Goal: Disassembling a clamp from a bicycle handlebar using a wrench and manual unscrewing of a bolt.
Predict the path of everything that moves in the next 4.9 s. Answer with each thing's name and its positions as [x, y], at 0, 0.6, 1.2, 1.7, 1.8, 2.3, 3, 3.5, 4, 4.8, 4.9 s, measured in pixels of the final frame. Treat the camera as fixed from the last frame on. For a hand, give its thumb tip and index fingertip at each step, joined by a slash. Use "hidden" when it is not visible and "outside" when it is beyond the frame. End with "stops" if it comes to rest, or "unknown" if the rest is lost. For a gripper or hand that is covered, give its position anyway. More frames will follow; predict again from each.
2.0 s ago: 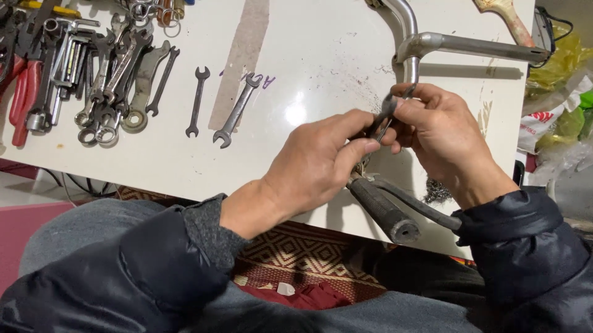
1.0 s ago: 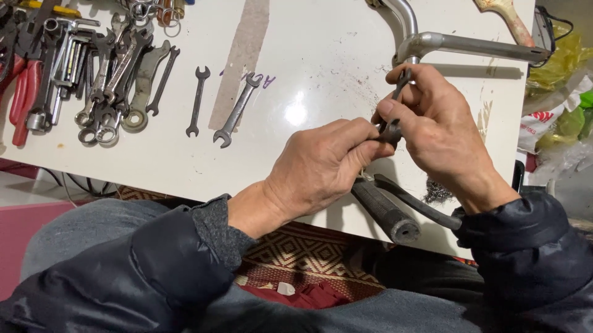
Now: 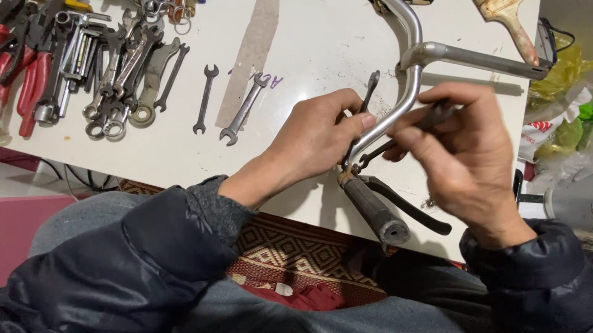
dark open-end wrench: [360, 117] [364, 150] [368, 148] [354, 119] [354, 119] [362, 120] [358, 157] [366, 152] [352, 119] [359, 156] [359, 160]
dark slim open-end wrench: [404, 135] [389, 126] [390, 120] [396, 141] [398, 142] [398, 125] [379, 122] [385, 121] [391, 147] [384, 125] [378, 127]
left hand: [370, 117]/[362, 127] [360, 159]/[385, 146] [375, 155]/[377, 149] [367, 105]/[360, 127] [367, 106]/[359, 128] [372, 122]/[362, 135] [355, 165]/[367, 156] [369, 160]/[367, 159] [363, 111]/[353, 126] [362, 166]/[371, 153] [356, 167]/[368, 156]
right hand: [400, 134]/[425, 95] [390, 111]/[391, 96] [387, 109]/[390, 88] [394, 136]/[413, 112] [397, 140]/[418, 116] [407, 106]/[418, 84] [377, 108]/[378, 89] [383, 109]/[384, 88] [389, 143]/[408, 116] [389, 109]/[390, 90] [382, 110]/[382, 94]

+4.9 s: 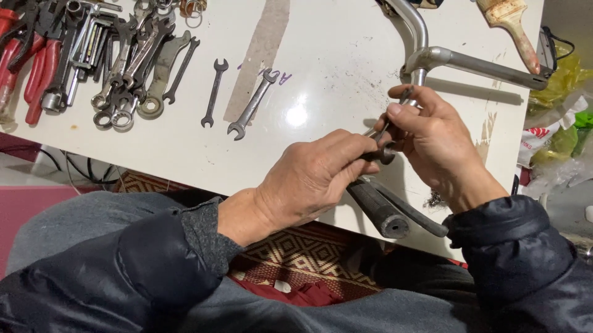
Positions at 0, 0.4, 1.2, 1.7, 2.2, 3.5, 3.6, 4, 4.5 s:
dark open-end wrench: [368, 157] [370, 152] [362, 116] [367, 147] [369, 151] [367, 156] [368, 157] [373, 150] [358, 126]
dark slim open-end wrench: [385, 127] [386, 121] [411, 128] [393, 131] [389, 127] [393, 130] [393, 130] [394, 124] [398, 156]
left hand: [365, 165]/[378, 153] [371, 162]/[381, 147] [371, 115]/[361, 129] [363, 153]/[372, 150] [366, 157]/[378, 147] [369, 166]/[378, 148] [365, 166]/[378, 151] [375, 160]/[379, 150] [368, 118]/[360, 131]
right hand: [389, 110]/[390, 94] [386, 106]/[387, 86] [416, 115]/[437, 87] [396, 115]/[397, 98] [388, 113]/[391, 97] [397, 113]/[396, 101] [398, 114]/[399, 101] [392, 114]/[395, 91] [397, 158]/[410, 126]

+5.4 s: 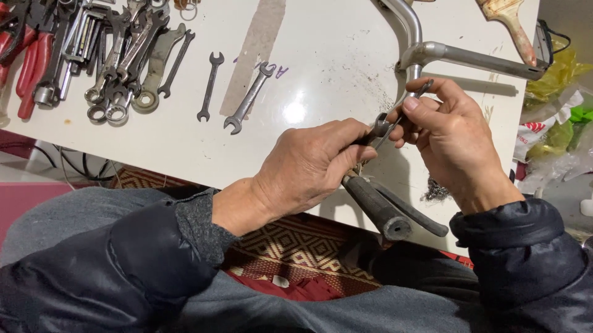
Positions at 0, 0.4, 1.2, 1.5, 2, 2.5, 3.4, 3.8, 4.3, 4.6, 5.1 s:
dark open-end wrench: [366, 142] [365, 142] [368, 119] [355, 120] [363, 122] [363, 144] [371, 134] [361, 116] [353, 117] [357, 116] [358, 134]
dark slim open-end wrench: [396, 122] [394, 123] [394, 125] [392, 155] [400, 123] [394, 123] [393, 123] [398, 133] [400, 157] [415, 128] [395, 127]
left hand: [371, 151]/[362, 151] [370, 152]/[380, 138] [375, 122]/[372, 132] [367, 111]/[358, 128] [369, 132]/[363, 135] [362, 153]/[373, 145] [369, 141]/[381, 142] [370, 118]/[366, 130] [363, 110]/[356, 128] [365, 119]/[359, 133] [361, 148]/[347, 150]
right hand: [404, 103]/[408, 88] [401, 106]/[402, 88] [397, 111]/[406, 89] [391, 163]/[401, 133] [412, 105]/[419, 86] [400, 107]/[399, 93] [398, 108]/[398, 88] [403, 119]/[409, 93] [397, 165]/[408, 138] [428, 116]/[439, 88] [406, 108]/[406, 95]

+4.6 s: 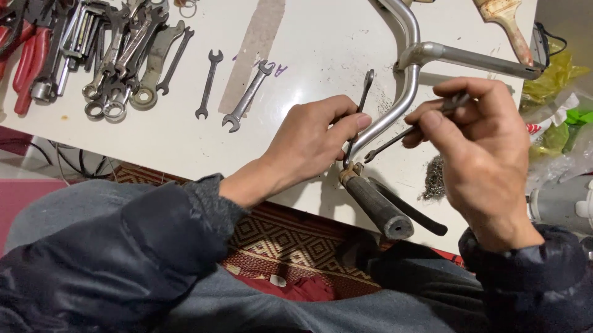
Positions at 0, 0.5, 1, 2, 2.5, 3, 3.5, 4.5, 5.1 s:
dark open-end wrench: [358, 116] [358, 133] [358, 115] [367, 136] [373, 131] [349, 124] [359, 116] stops
dark slim open-end wrench: [415, 128] [395, 126] [397, 132] [398, 129] [390, 119] [394, 149] [414, 126] [398, 135] [412, 134]
left hand: [366, 118]/[359, 132] [361, 147]/[348, 149] [365, 121]/[361, 133] [368, 149]/[369, 145] [373, 146]/[371, 145] [359, 119]/[350, 130] [366, 122]/[363, 132] [366, 122]/[363, 129] [361, 119]/[357, 133]
right hand: [428, 116]/[439, 88] [406, 108]/[406, 95] [402, 123]/[406, 98] [410, 110]/[408, 96] [394, 101]/[391, 78] [404, 147]/[408, 114] [432, 107]/[432, 88] [408, 123]/[403, 101] [432, 117]/[429, 93]

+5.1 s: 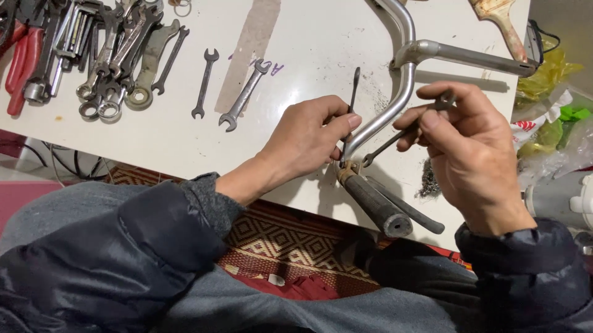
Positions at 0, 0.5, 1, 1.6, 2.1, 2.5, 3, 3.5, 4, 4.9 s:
dark open-end wrench: [349, 115] [366, 137] [356, 128] [354, 122] [367, 129] [365, 119] [336, 129] [350, 116] [365, 134] [344, 123]
dark slim open-end wrench: [407, 131] [392, 128] [394, 132] [397, 129] [394, 129] [398, 130] [390, 168] [411, 130] [395, 125] [406, 137]
left hand: [356, 118]/[352, 131] [358, 146]/[374, 138] [361, 141]/[361, 138] [359, 134]/[362, 129] [364, 144]/[373, 136] [368, 130]/[373, 128] [346, 120]/[330, 122] [358, 121]/[357, 115] [366, 147]/[367, 135] [353, 118]/[348, 120]
right hand: [427, 115]/[423, 91] [403, 109]/[397, 100] [409, 110]/[402, 102] [408, 109]/[403, 98] [407, 108]/[402, 99] [408, 113]/[405, 98] [400, 187]/[393, 168] [428, 114]/[424, 97] [407, 108]/[400, 94] [426, 127]/[418, 107]

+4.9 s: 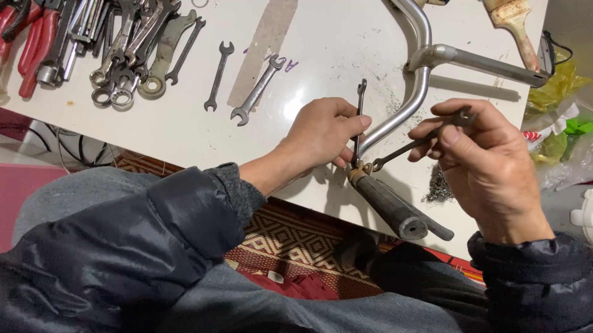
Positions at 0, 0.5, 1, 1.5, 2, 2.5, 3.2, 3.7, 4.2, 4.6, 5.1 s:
dark open-end wrench: [358, 123] [383, 122] [390, 138] [392, 145] [392, 161] [391, 166] [395, 156] [395, 127] [383, 130] [371, 123] [379, 117]
dark slim open-end wrench: [422, 141] [406, 135] [405, 130] [399, 132] [399, 131] [398, 132] [400, 126] [414, 134] [419, 133] [417, 156] [422, 142]
left hand: [368, 118]/[361, 121] [388, 130]/[391, 123] [390, 148]/[400, 132] [391, 157]/[399, 142] [388, 172]/[400, 153] [387, 176]/[399, 161] [390, 168]/[403, 151] [399, 136]/[405, 129] [396, 127]/[390, 130] [385, 123]/[376, 130] [384, 125]/[384, 124]
right hand: [443, 132]/[436, 111] [422, 112]/[410, 104] [413, 119]/[406, 103] [407, 106]/[402, 106] [406, 108]/[402, 107] [405, 107]/[401, 107] [409, 103]/[403, 94] [425, 118]/[429, 105] [426, 115]/[441, 100] [420, 153]/[434, 136] [432, 132]/[440, 107]

